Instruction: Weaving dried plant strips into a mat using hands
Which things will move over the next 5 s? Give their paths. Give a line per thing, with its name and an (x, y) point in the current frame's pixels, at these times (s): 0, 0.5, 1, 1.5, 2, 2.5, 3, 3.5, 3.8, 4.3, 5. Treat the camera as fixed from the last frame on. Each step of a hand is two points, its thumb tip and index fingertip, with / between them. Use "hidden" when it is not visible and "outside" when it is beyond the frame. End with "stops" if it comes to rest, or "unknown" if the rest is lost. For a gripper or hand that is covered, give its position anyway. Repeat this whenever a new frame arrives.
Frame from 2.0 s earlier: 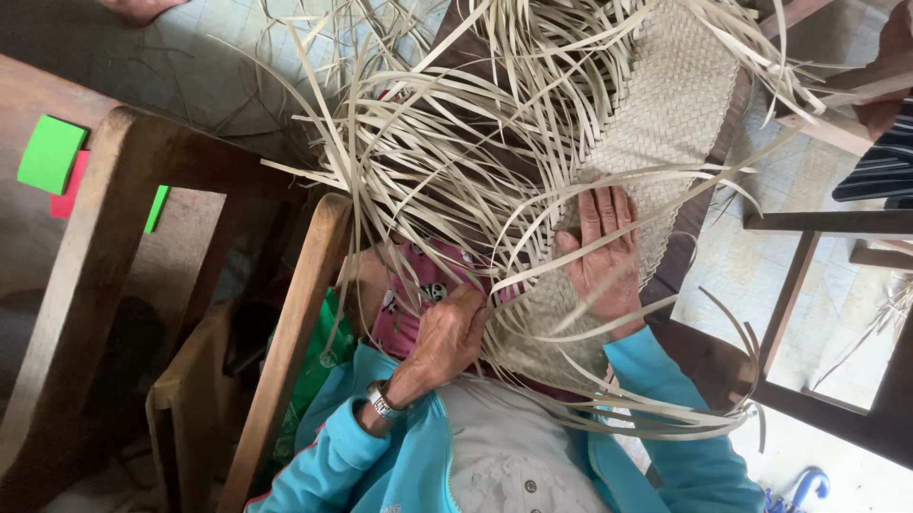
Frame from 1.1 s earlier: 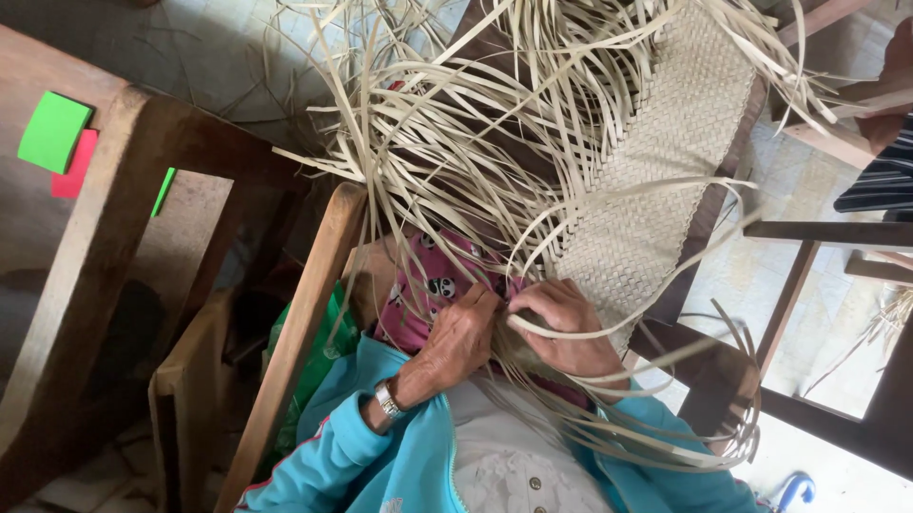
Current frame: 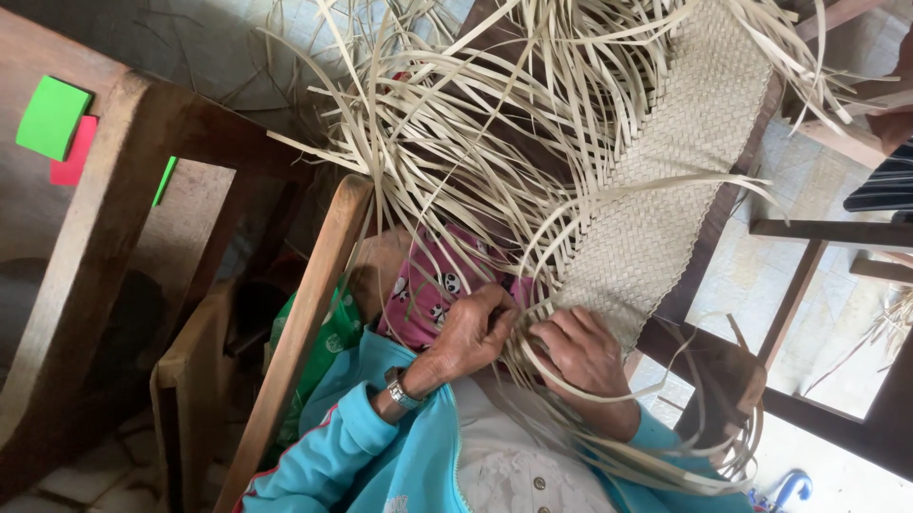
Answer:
left hand: (514, 311)/(508, 320) (513, 313)/(515, 311) (512, 327)/(512, 321) (513, 316)/(512, 317) (526, 317)/(518, 319) (524, 328)/(518, 314) (518, 309)/(517, 314) (533, 302)/(517, 314) (547, 306)/(542, 307) (539, 314)/(532, 309) (544, 305)/(546, 302)
right hand: (524, 337)/(534, 335) (531, 322)/(528, 326) (550, 287)/(535, 292) (530, 335)/(533, 334) (537, 331)/(539, 329) (547, 301)/(543, 315) (535, 312)/(533, 306) (560, 330)/(546, 329) (556, 328)/(563, 301) (558, 284)/(549, 283) (573, 338)/(571, 342)

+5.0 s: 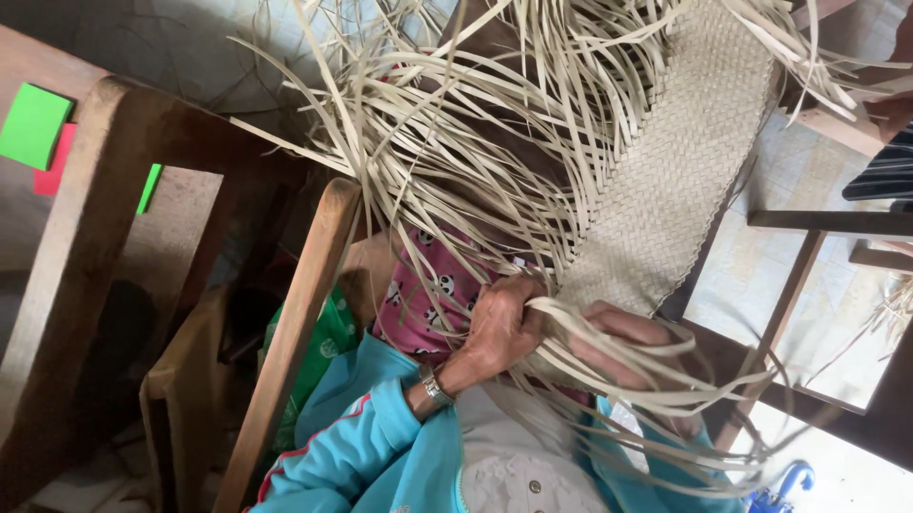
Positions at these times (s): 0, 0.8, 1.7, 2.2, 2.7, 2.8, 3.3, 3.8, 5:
partly woven straw mat with loose strips: (641, 177) (638, 177) (641, 177) (637, 176) (638, 176) (636, 177) (635, 176) (633, 177) (621, 176)
left hand: (543, 308)/(545, 306) (545, 329)/(536, 313) (539, 311)/(546, 301) (530, 320)/(539, 298) (550, 299)/(545, 298) (557, 307)/(550, 296) (542, 306)/(541, 291) (546, 290)/(536, 296) (495, 302)/(489, 300)
right hand: (573, 345)/(571, 349) (567, 309)/(561, 307) (561, 346)/(554, 330) (711, 407)/(656, 425) (614, 344)/(610, 318) (567, 325)/(568, 310) (544, 308)/(545, 292) (801, 415)/(786, 434) (821, 352)/(765, 307)

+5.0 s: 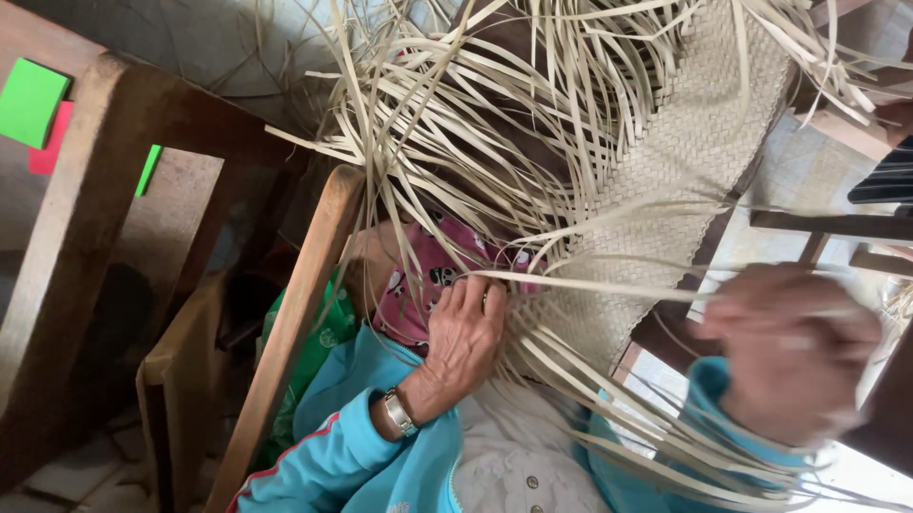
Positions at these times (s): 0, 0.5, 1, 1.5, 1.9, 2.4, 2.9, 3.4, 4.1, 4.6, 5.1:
left hand: (501, 295)/(494, 293) (496, 306)/(496, 312) (494, 309)/(497, 312) (498, 308)/(505, 309) (509, 308)/(513, 311) (513, 306)/(510, 312) (517, 325)/(515, 318) (512, 308)/(512, 313) (526, 312)/(524, 309) (522, 313)/(521, 304) (527, 302)/(535, 297)
right hand: (831, 363)/(776, 315) (607, 299)/(601, 272) (531, 299)/(515, 292) (512, 320)/(512, 320) (520, 325)/(516, 325) (529, 340)/(538, 332) (540, 310)/(534, 318) (532, 315)/(525, 310) (547, 303)/(535, 305) (534, 299)/(528, 289) (549, 323)/(543, 312)

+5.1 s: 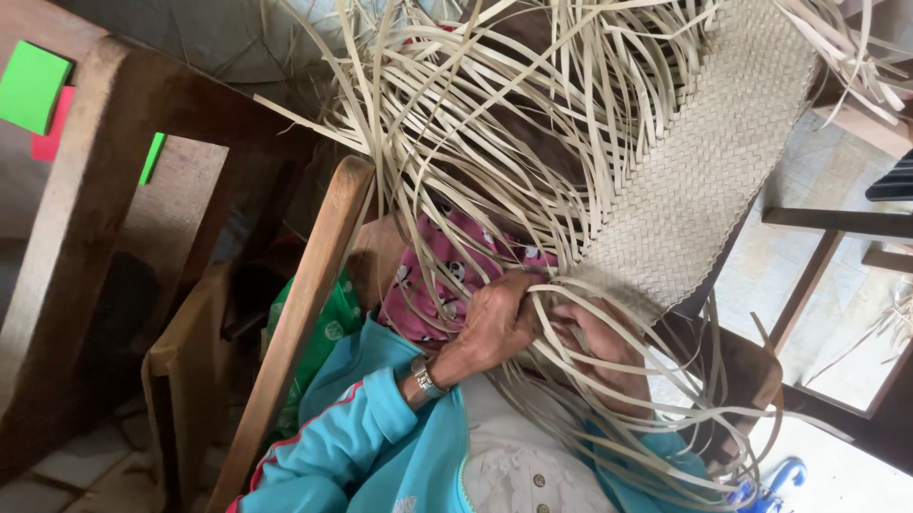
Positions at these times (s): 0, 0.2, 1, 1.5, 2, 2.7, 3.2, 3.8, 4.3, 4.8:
left hand: (533, 300)/(541, 295) (534, 303)/(544, 293) (533, 301)/(542, 297) (540, 308)/(547, 294) (552, 304)/(549, 289) (548, 301)/(555, 282) (546, 309)/(554, 283) (545, 299)/(545, 294) (553, 299)/(553, 284) (560, 300)/(552, 287)
right hand: (555, 322)/(549, 310) (565, 314)/(550, 314) (565, 314)/(562, 301) (580, 317)/(567, 312) (596, 273)/(576, 269) (564, 300)/(568, 293) (617, 359)/(583, 376) (894, 378)/(891, 400) (561, 292)/(562, 278) (599, 330)/(598, 325)

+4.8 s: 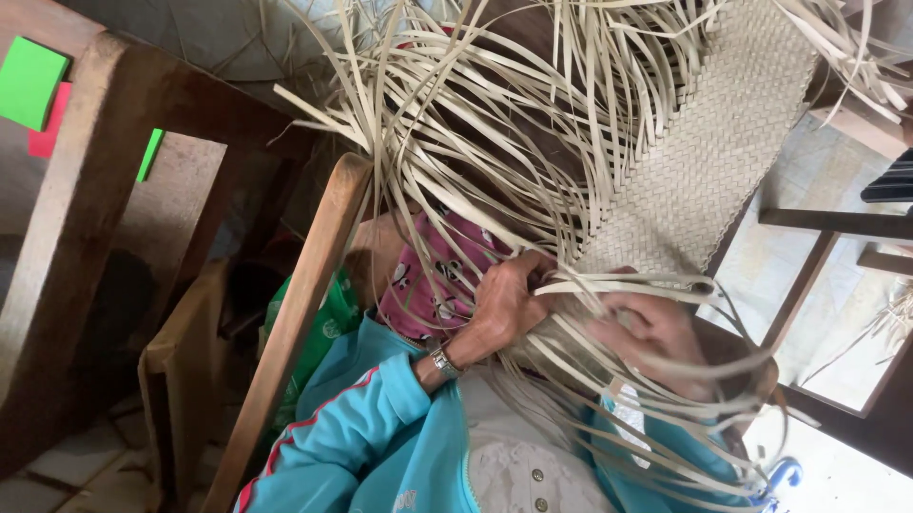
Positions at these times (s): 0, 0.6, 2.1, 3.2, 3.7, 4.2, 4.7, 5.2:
partly woven straw mat with loose strips: (653, 171) (656, 171) (648, 171) (666, 156) (673, 142) (670, 131) (671, 137) (676, 147)
left hand: (558, 297)/(551, 284) (537, 313)/(504, 296) (504, 288)/(504, 305) (536, 265)/(539, 259) (365, 180)/(387, 181) (125, 84)/(119, 65) (326, 128)/(187, 73) (526, 294)/(514, 299)
right hand: (597, 326)/(596, 322) (731, 353)/(687, 329) (574, 284)/(559, 274) (616, 206)/(645, 157) (614, 195)/(644, 146) (621, 189)/(647, 144) (613, 197)/(641, 150) (618, 196)/(641, 150)

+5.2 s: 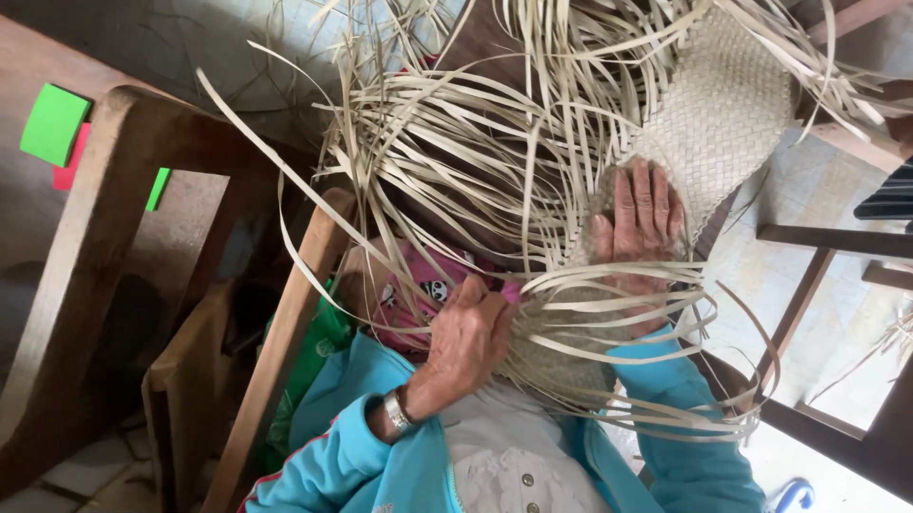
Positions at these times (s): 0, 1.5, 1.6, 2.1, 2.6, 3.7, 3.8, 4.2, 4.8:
partly woven straw mat with loose strips: (648, 170) (642, 182) (640, 182) (633, 186) stops
left hand: (510, 312)/(500, 317) (495, 313)/(497, 315) (495, 317)/(494, 318) (504, 315)/(504, 321) (510, 326)/(513, 325) (514, 322)/(515, 326) (516, 325)/(518, 327) (521, 329)/(519, 325) (510, 315)/(513, 321)
right hand: (597, 216)/(618, 172) (514, 312)/(510, 292) (512, 318)/(506, 303) (532, 334)/(520, 333) (529, 337)/(520, 331) (526, 348)/(524, 346) (531, 345)/(522, 348) (549, 327)/(542, 331) (533, 333)/(533, 329)

